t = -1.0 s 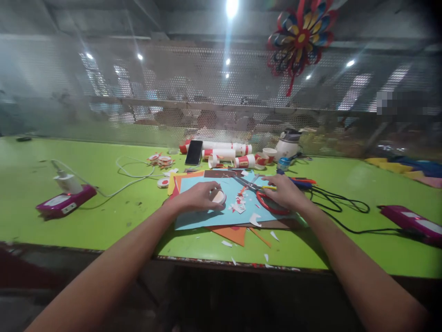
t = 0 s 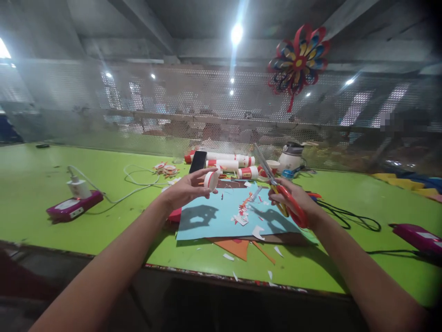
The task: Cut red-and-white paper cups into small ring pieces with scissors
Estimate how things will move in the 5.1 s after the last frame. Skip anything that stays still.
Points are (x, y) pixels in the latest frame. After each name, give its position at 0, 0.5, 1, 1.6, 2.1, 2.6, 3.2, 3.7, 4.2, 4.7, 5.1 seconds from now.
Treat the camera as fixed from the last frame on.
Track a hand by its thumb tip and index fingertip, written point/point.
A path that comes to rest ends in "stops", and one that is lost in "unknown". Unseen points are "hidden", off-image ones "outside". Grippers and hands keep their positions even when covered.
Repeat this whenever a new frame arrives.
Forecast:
red and yellow handled scissors: (278, 187) (266, 206) (262, 213) (259, 212) stops
left hand: (211, 193)/(217, 170) (211, 181)/(217, 185) (212, 184)/(219, 172) (211, 188)/(217, 175) (213, 187)/(218, 176) stops
right hand: (267, 189)/(264, 187) (262, 208)/(255, 213) (258, 215)/(258, 225) (253, 223)/(251, 221) (251, 223)/(250, 223) (250, 223)/(247, 215) (249, 222)/(247, 220) stops

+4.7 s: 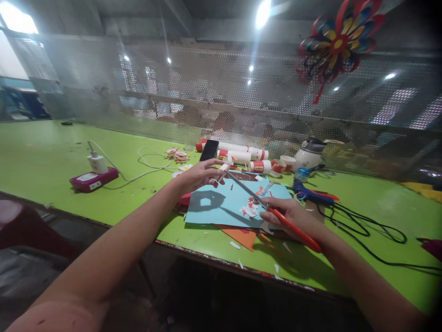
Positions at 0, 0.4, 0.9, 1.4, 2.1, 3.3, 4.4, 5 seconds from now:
right hand: (259, 214)/(255, 210) (259, 214)/(256, 212) (259, 216)/(256, 214) (260, 215)/(256, 211) (272, 219)/(255, 210) (269, 219)/(257, 212) (267, 219)/(267, 224) (266, 220)/(262, 222)

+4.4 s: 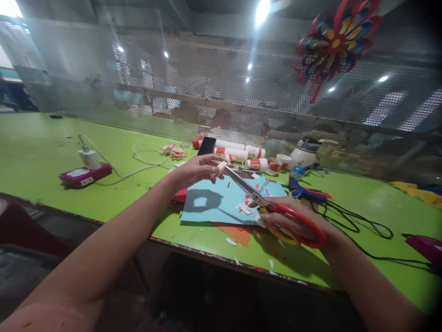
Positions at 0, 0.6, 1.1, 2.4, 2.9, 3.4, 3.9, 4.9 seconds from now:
left hand: (220, 172)/(227, 163) (220, 172)/(227, 162) (219, 173)/(226, 164) (224, 173)/(226, 160) (224, 173)/(226, 160) (224, 174)/(226, 160) (221, 172)/(228, 162) (217, 158)/(224, 169)
right hand: (263, 216)/(262, 221) (262, 217)/(258, 219) (263, 214)/(252, 211) (262, 211)/(248, 206) (261, 212)/(246, 202) (260, 212)/(246, 202) (265, 212)/(251, 204) (263, 220)/(250, 213)

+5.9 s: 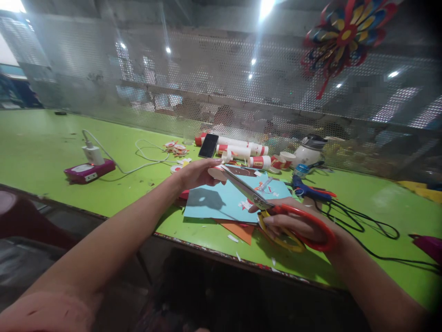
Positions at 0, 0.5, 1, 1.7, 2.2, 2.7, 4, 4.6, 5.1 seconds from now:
red-and-white paper cup base: (217, 172) (217, 173) (217, 173) (217, 173) (222, 164) (223, 165) stops
left hand: (222, 161)/(226, 171) (223, 163)/(227, 171) (223, 163)/(225, 174) (224, 163)/(224, 175) (221, 159)/(229, 165) (224, 162)/(232, 162) (220, 169)/(229, 158) (217, 170)/(230, 158) (220, 173)/(231, 160)
right hand: (266, 221)/(252, 215) (267, 220)/(258, 223) (268, 220)/(252, 214) (268, 218)/(256, 216) (269, 213)/(265, 218) (265, 211)/(258, 210) (269, 215)/(257, 209) (268, 215)/(257, 213) (268, 215)/(252, 208)

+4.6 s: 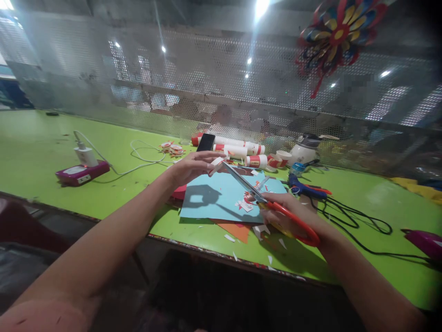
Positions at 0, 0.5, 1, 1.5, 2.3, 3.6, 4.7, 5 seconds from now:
red and yellow handled scissors: (264, 201) (266, 203) (263, 211) (267, 202) (267, 204) (270, 205) (262, 202) (259, 201)
left hand: (213, 170)/(226, 157) (216, 173)/(226, 160) (214, 169)/(223, 157) (213, 170)/(225, 155) (214, 174)/(227, 159) (214, 175)/(228, 162) (224, 168)/(221, 152) (225, 169)/(221, 155)
right hand: (264, 214)/(254, 212) (264, 214)/(249, 207) (265, 224)/(250, 219) (264, 215)/(253, 209) (263, 214)/(250, 208) (269, 215)/(254, 211) (264, 209)/(249, 199) (264, 205)/(255, 193)

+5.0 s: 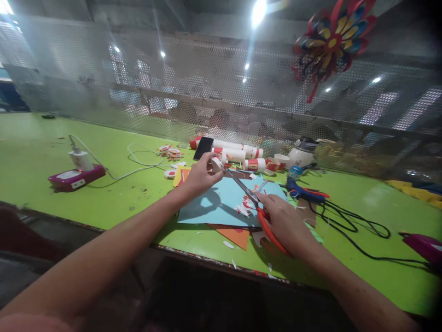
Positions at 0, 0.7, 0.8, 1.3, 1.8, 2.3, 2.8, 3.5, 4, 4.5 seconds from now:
right hand: (263, 210)/(254, 197) (262, 209)/(254, 195) (261, 211)/(253, 196) (263, 210)/(253, 195) (265, 209)/(254, 194) (267, 209)/(255, 194) (266, 208)/(254, 194) (265, 209)/(253, 196) (264, 216)/(248, 206) (265, 218)/(254, 215)

